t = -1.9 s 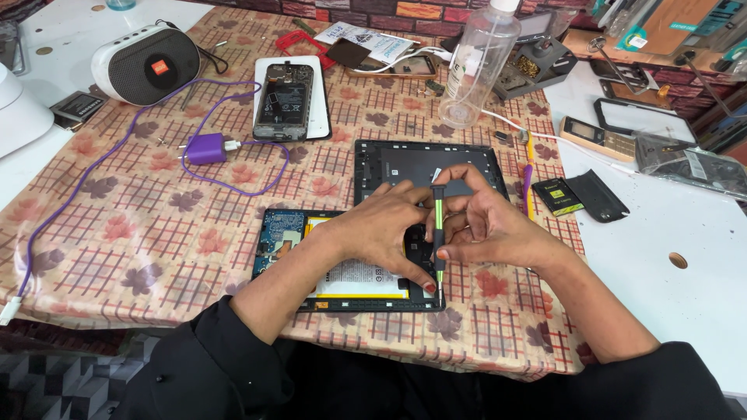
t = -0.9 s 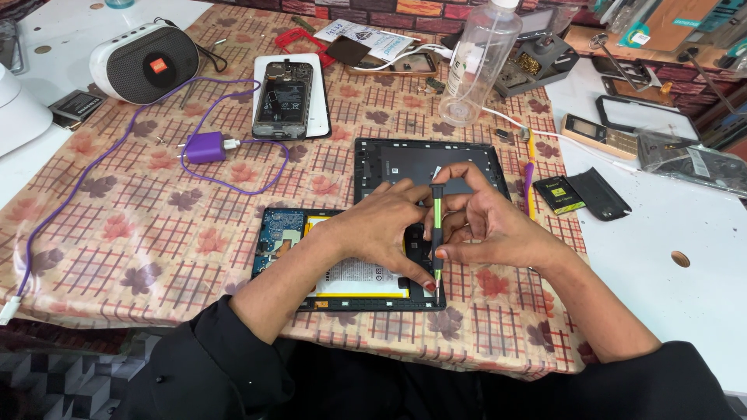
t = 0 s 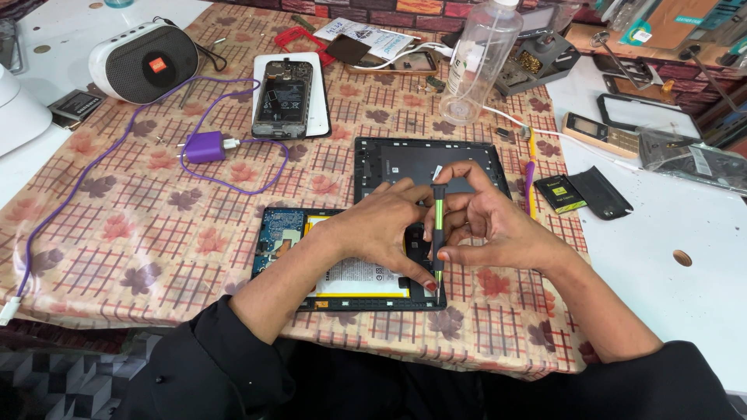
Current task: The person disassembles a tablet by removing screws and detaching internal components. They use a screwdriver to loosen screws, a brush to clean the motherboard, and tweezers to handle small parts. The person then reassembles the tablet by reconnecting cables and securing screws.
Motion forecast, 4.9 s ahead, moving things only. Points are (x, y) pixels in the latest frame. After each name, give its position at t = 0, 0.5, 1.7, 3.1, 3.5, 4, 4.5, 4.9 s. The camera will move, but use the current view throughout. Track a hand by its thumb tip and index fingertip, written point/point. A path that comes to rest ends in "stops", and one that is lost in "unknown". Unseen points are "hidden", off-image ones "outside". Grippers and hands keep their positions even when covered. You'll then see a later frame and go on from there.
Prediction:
black and green precision screwdriver: (439, 238) (440, 239) (475, 239) (477, 270) (473, 273) (461, 280) (459, 277) (458, 273)
left hand: (423, 298)/(416, 242) (423, 297)/(420, 247) (428, 302)/(439, 246) (430, 315)/(448, 251) (427, 313)/(446, 251) (420, 306)/(446, 250) (406, 285)/(437, 239) (402, 282)/(432, 236)
right hand: (443, 255)/(437, 185) (445, 256)/(438, 187) (470, 251)/(507, 186) (463, 293)/(509, 244) (462, 297)/(496, 245) (457, 303)/(476, 259) (463, 305)/(483, 258) (463, 289)/(478, 245)

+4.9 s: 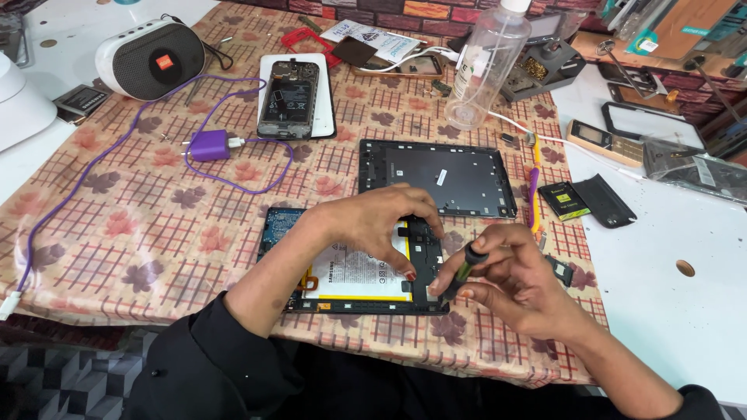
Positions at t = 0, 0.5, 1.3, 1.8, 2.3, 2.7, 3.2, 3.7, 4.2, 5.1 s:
black and green precision screwdriver: (461, 275) (476, 292) (504, 188) (495, 183) (497, 182) (471, 226) (454, 240) (457, 244) (450, 249) (464, 240)
left hand: (404, 282)/(435, 237) (406, 284)/(439, 238) (412, 242)/(427, 209) (411, 242)/(424, 208) (412, 243)/(426, 209) (413, 242)/(424, 215) (413, 241)/(424, 213) (415, 242)/(426, 214) (406, 300)/(448, 215) (401, 311)/(445, 219)
right hand: (466, 291)/(482, 247) (457, 316)/(497, 270) (497, 198)/(551, 170) (496, 188)/(543, 166) (498, 187)/(545, 167) (476, 228)/(504, 177) (459, 249)/(486, 197) (459, 254)/(488, 205) (451, 263)/(479, 208) (464, 252)/(497, 199)

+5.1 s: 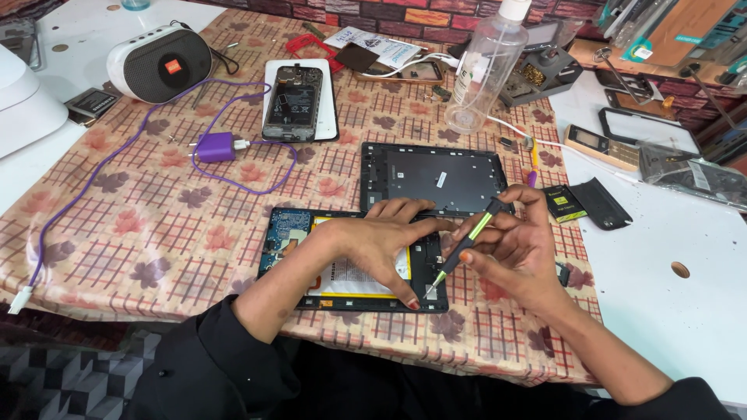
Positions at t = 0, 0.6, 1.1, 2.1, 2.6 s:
right hand: (464, 256)/(497, 203) (455, 264)/(485, 211) stops

